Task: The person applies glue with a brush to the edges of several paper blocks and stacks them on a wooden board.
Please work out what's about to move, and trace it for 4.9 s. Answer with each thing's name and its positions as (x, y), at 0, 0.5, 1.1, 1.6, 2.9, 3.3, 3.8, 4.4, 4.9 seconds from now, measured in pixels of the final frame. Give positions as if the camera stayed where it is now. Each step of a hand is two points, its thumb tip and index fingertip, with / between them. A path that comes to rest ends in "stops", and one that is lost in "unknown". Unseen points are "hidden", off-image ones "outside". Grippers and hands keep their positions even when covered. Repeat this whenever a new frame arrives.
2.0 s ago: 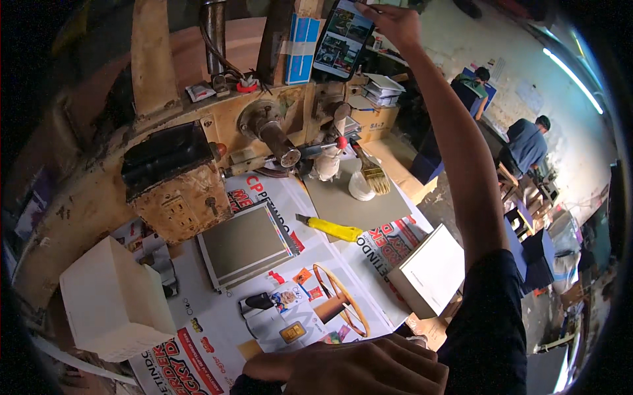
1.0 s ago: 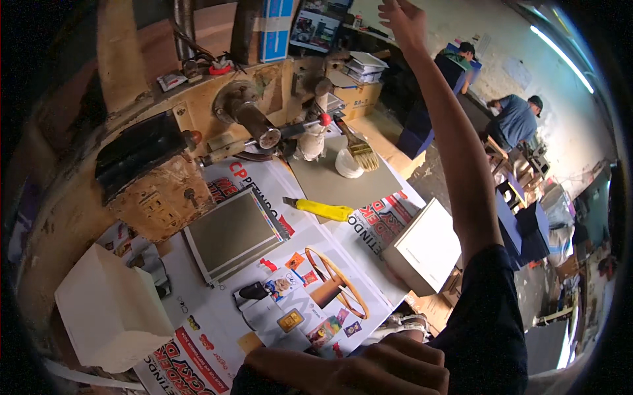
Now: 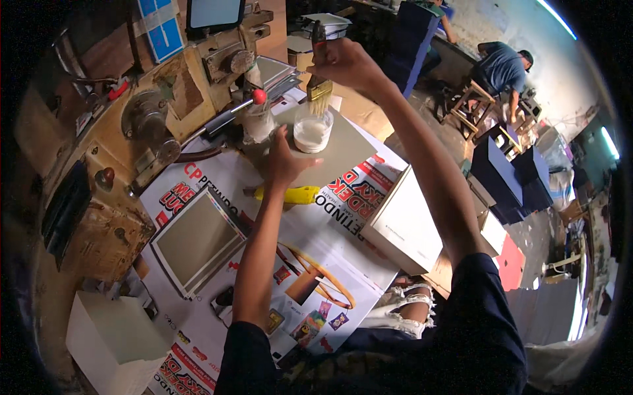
wide paintbrush: (319, 77) (334, 100) (346, 117) (348, 119) (454, 267) (396, 272) (380, 282) (385, 262) (405, 250)
thick white paper block: (404, 223) (404, 223) (404, 223) (404, 223) (443, 228) stops
left hand: (318, 160)/(287, 126) (326, 151)/(299, 124) (325, 145)/(303, 122) (329, 148)/(304, 124) (451, 207)/(458, 197) (443, 211)/(454, 203) (442, 211)/(450, 202) stops
right hand: (311, 75)/(321, 68) (337, 97)/(337, 92) (367, 109)/(369, 107) (367, 104)/(380, 114) (479, 278)/(477, 270) (444, 278)/(438, 274) (435, 281)/(431, 277) (445, 262)/(439, 259) (458, 253)/(452, 249)

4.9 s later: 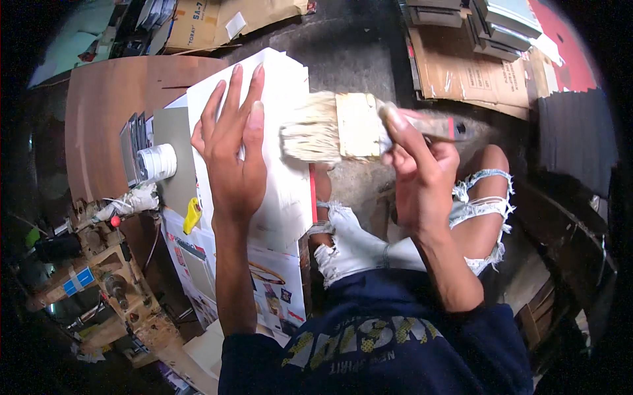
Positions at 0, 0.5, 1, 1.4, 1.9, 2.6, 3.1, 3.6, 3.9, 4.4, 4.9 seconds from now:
wide paintbrush: (366, 126) (359, 96) (340, 110) (339, 150) (356, 220) (351, 134) (348, 234) (346, 242) (348, 191) (355, 224) (345, 270)
thick white paper block: (257, 150) (259, 148) (264, 144) (261, 147) (258, 151) (261, 147) (269, 150) (271, 153) (271, 153) (272, 151) (270, 146)
right hand: (388, 122)/(382, 114) (371, 76)/(370, 82) (340, 124)/(348, 98) (338, 155)/(341, 133) (353, 213)/(359, 195) (354, 127)/(360, 123) (346, 238)/(350, 222) (347, 242)/(345, 224) (348, 208)/(355, 180) (359, 261)/(356, 232) (360, 287)/(355, 256)

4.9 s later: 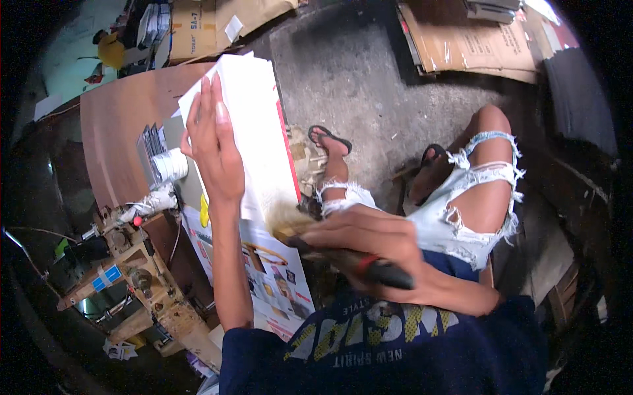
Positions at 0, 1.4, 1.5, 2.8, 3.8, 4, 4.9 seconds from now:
wide paintbrush: (316, 242) (309, 41) (273, 21) (283, 31) (310, 153) (331, 217) (350, 195)
thick white paper block: (245, 136) (234, 133) (236, 129) (230, 138) (203, 179) (195, 193) (170, 243)
left hand: (220, 112)/(216, 79) (224, 118)/(217, 82) (226, 116)/(221, 80) (228, 119)/(222, 82) (236, 108)/(230, 72) (236, 107)/(228, 71) (239, 89)/(228, 69)
right hand: (335, 259)/(323, 227) (319, 29)/(323, 14) (283, 15)/(286, 1) (282, 7)/(308, 3) (296, 176)/(290, 160) (317, 240)/(310, 228) (331, 242)/(307, 223)

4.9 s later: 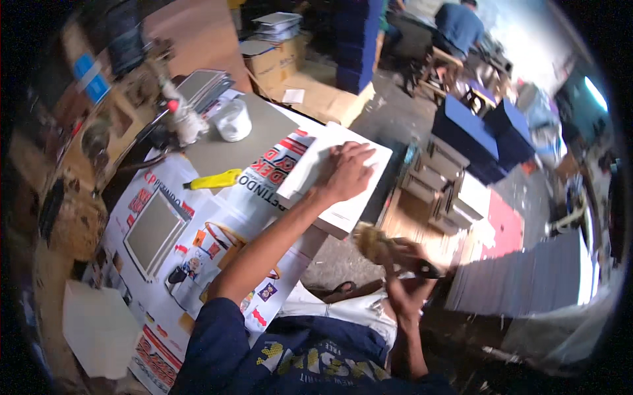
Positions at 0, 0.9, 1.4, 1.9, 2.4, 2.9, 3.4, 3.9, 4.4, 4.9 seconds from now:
wide paintbrush: (386, 251) (229, 109) (222, 109) stops
thick white paper block: (334, 180) (318, 187) stops
left hand: (367, 165)/(368, 150) (264, 183)/(263, 203) (268, 181)/(263, 201) (268, 184)/(259, 204) (98, 266)/(123, 226) (83, 323)/(88, 281) (91, 292)/(99, 240) (250, 223)/(243, 238) stops
right hand: (384, 261)/(391, 243) (219, 107)/(221, 98) (211, 60)/(212, 58) unknown

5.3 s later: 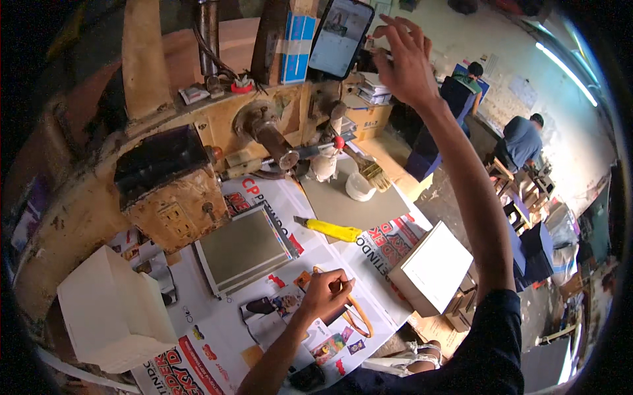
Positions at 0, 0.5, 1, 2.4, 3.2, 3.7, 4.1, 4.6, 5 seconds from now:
thick white paper block: (432, 270) (432, 270) (432, 270) (416, 263) (425, 274) (430, 276) (427, 278) (391, 296) (391, 298)
grey sheet with white border: (243, 248) (243, 248) (269, 234) (438, 266) (435, 270) (439, 274) (438, 275) (403, 292) (405, 293)
left hand: (354, 281)/(342, 289) (351, 293)/(349, 288) (332, 290)/(327, 279) (434, 224)/(428, 208) (425, 228)/(423, 222) (425, 232)/(429, 226) (423, 236)/(419, 233) (375, 264)/(365, 262) (382, 266)/(363, 264)
right hand: (380, 52)/(377, 37) (265, 250)/(287, 240) (290, 233)/(298, 226) (451, 296)/(455, 297) (419, 324)/(421, 315) (428, 306)/(417, 306) (427, 305)/(417, 304) (416, 327)/(404, 324) (416, 327)/(412, 321)

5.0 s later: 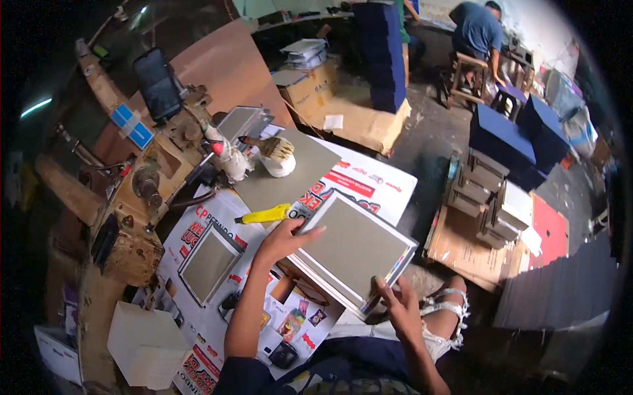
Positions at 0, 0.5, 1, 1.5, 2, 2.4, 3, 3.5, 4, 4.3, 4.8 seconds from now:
thick white paper block: (350, 257) (341, 259) (335, 260) (336, 257) (333, 263) (357, 274) (326, 270) (293, 290) (298, 298) (298, 295) (314, 295)
grey sheet with white border: (354, 249) (341, 251) (334, 252) (335, 251) (332, 255) (360, 271) (323, 296) (297, 311) (303, 322) (303, 319) (320, 323)
left hand: (320, 231)/(311, 234) (303, 228)/(303, 224) (293, 231)/(296, 226) (295, 232)/(296, 227) (297, 234)/(298, 226) (320, 264)/(315, 251) (303, 311)/(280, 272) (275, 315)/(253, 296) (268, 318)/(254, 304) (267, 319)/(252, 306) (278, 323)/(254, 305)
right hand: (380, 281)/(383, 273) (382, 278)/(383, 272) (379, 283)/(384, 272) (378, 287)/(385, 275) (366, 289)/(374, 277) (395, 298)/(390, 284) (369, 310)/(363, 259) (339, 296)/(314, 261) (349, 299)/(320, 263) (358, 302)/(333, 261) (372, 304)/(357, 264)

